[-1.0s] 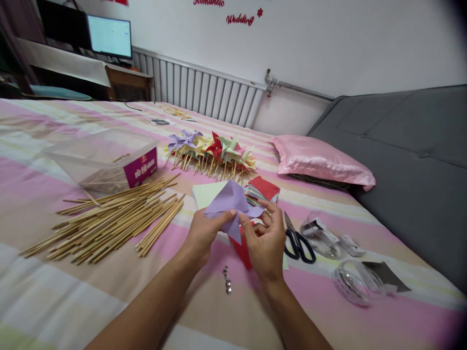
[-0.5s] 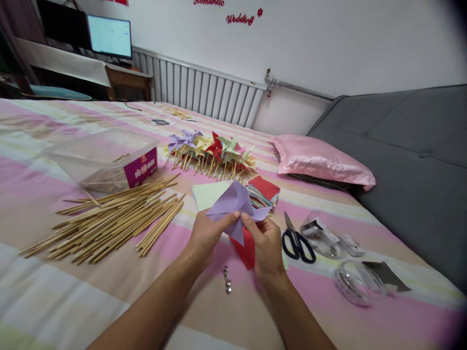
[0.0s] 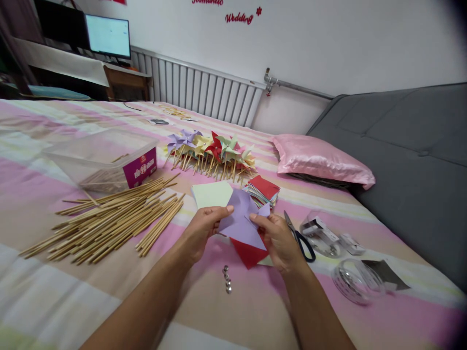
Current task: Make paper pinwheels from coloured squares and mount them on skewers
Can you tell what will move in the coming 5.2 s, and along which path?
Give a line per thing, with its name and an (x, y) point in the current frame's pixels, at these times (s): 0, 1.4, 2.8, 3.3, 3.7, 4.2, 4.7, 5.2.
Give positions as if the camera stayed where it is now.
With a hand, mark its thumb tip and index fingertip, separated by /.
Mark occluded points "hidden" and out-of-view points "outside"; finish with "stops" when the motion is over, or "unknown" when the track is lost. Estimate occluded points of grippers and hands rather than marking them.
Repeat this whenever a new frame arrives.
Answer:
purple paper pinwheel: (243, 217) (223, 210) (234, 210) (236, 209) (234, 209) (233, 209) (237, 210) (243, 215)
left hand: (234, 209)/(237, 221) (223, 205)/(220, 201) (241, 212)/(241, 208) (242, 214)/(240, 210) (241, 211)/(240, 205) (239, 209)/(236, 206) (241, 212)/(239, 206) (242, 216)/(244, 218)
right hand: (250, 214)/(248, 217) (236, 231)/(227, 219) (241, 213)/(242, 223) (241, 213)/(243, 223) (241, 214)/(242, 225) (241, 215)/(246, 220) (243, 214)/(243, 215) (249, 214)/(249, 218)

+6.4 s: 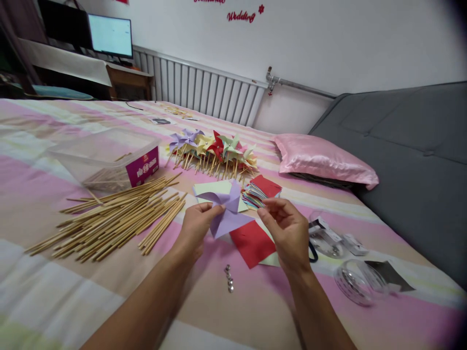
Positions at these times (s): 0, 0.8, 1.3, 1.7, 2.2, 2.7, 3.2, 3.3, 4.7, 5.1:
purple paper pinwheel: (228, 210) (230, 206) (236, 207) (238, 208) (238, 208) (222, 202) (220, 201) (220, 200) (237, 209) (239, 209)
left hand: (227, 207)/(226, 211) (231, 206)/(224, 216) (239, 210)/(233, 220) (242, 213)/(238, 221) (243, 214)/(239, 221) (224, 202)/(218, 212) (222, 202)/(213, 213) (222, 201)/(214, 213) (242, 214)/(223, 225) (244, 215)/(226, 227)
right hand: (258, 212)/(260, 203) (234, 220)/(234, 221) (241, 214)/(242, 224) (242, 214)/(243, 225) (242, 214)/(244, 226) (253, 212)/(258, 212) (232, 280)/(226, 274) (233, 277)/(226, 278) (244, 220)/(241, 222) (246, 218)/(244, 219)

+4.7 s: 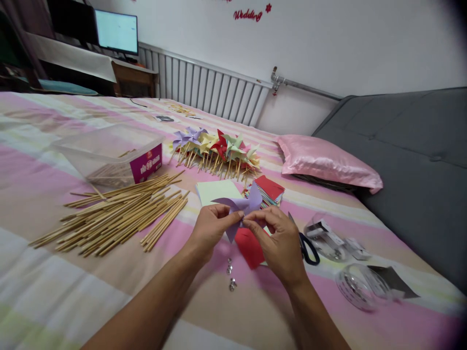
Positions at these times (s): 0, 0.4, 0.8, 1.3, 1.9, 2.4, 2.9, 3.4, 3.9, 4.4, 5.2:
purple paper pinwheel: (242, 208) (243, 208) (245, 206) (248, 209) (251, 212) (251, 212) (252, 212) (250, 214) (250, 217) (249, 217) (244, 219)
left hand: (247, 214)/(227, 224) (249, 214)/(230, 226) (248, 214)/(244, 223) (249, 216)/(248, 222) (251, 216)/(250, 214) (250, 217)/(250, 214) (248, 218)/(248, 220) (254, 222)/(251, 222) (249, 221)/(245, 226) unknown
right hand: (248, 220)/(246, 221) (250, 217)/(248, 218) (250, 216)/(249, 221) (250, 216)/(249, 204) (248, 216)/(244, 208) (249, 216)/(245, 208) (249, 216)/(246, 208) (251, 215)/(248, 209) (246, 220)/(245, 214) (248, 218)/(248, 212) (244, 220)/(244, 214)

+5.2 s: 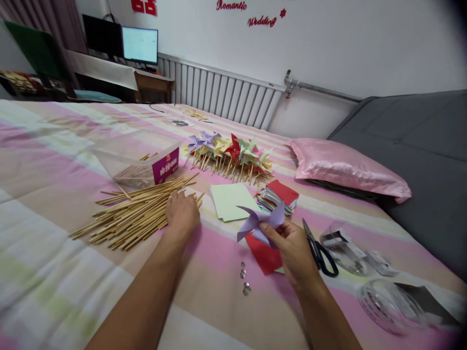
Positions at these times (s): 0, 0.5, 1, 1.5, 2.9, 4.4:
purple paper pinwheel: (260, 223) (262, 222) (261, 222) (261, 222) (282, 233) (267, 222)
bamboo skewer: hidden hidden hidden (182, 214) (241, 215) (245, 214)
left hand: (191, 203)/(192, 201) (191, 197)/(183, 198) (192, 196)/(186, 197) (212, 186)/(215, 179) (243, 215)/(245, 213) (242, 213)/(244, 217)
right hand: (261, 224)/(260, 217) (263, 223)/(261, 217) (260, 225)/(260, 217) (263, 223)/(262, 217) (287, 229)/(288, 227) (281, 224)/(275, 219)

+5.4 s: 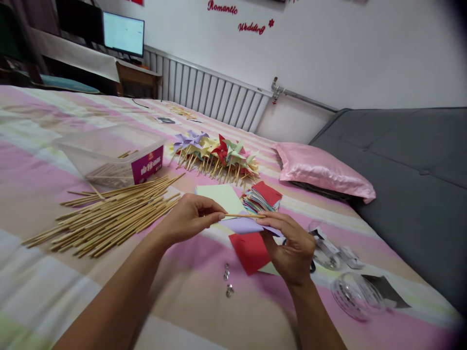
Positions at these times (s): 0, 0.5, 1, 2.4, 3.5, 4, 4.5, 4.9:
purple paper pinwheel: (250, 226) (249, 225) (248, 226) (249, 185) (206, 207) (214, 223) (210, 218) (220, 216)
bamboo skewer: (229, 216) (229, 215) (229, 216) (232, 199) (198, 238) (195, 263) (196, 264) (202, 265)
left hand: (225, 216)/(227, 219) (224, 215)/(226, 217) (223, 216)/(227, 219) (229, 207)/(229, 207) (198, 266)/(200, 252) (188, 281)/(195, 273) (185, 289)/(192, 278) (192, 296)/(192, 298)
right hand: (263, 226)/(257, 222) (264, 227)/(259, 224) (263, 229)/(259, 226) (296, 212)/(312, 206) (285, 318)/(291, 299) outside outside outside

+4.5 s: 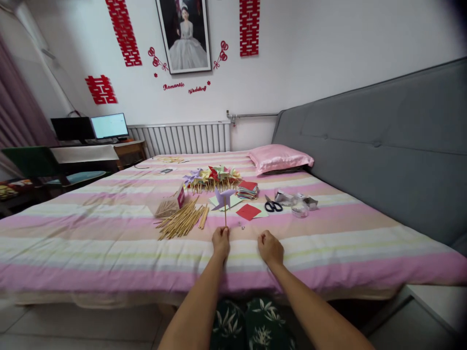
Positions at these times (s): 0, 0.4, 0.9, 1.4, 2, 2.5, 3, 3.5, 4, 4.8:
left hand: (225, 224)/(227, 224) (229, 226)/(229, 228) (227, 223)/(229, 224) (230, 229)/(229, 230) stops
right hand: (262, 237)/(262, 238) (261, 236)/(262, 238) (263, 235)/(263, 238) (262, 236)/(262, 238) (251, 217)/(255, 213) (231, 202)/(231, 199) (230, 201)/(232, 200) (231, 199)/(235, 191) (226, 198)/(229, 195) (234, 202)/(238, 204)

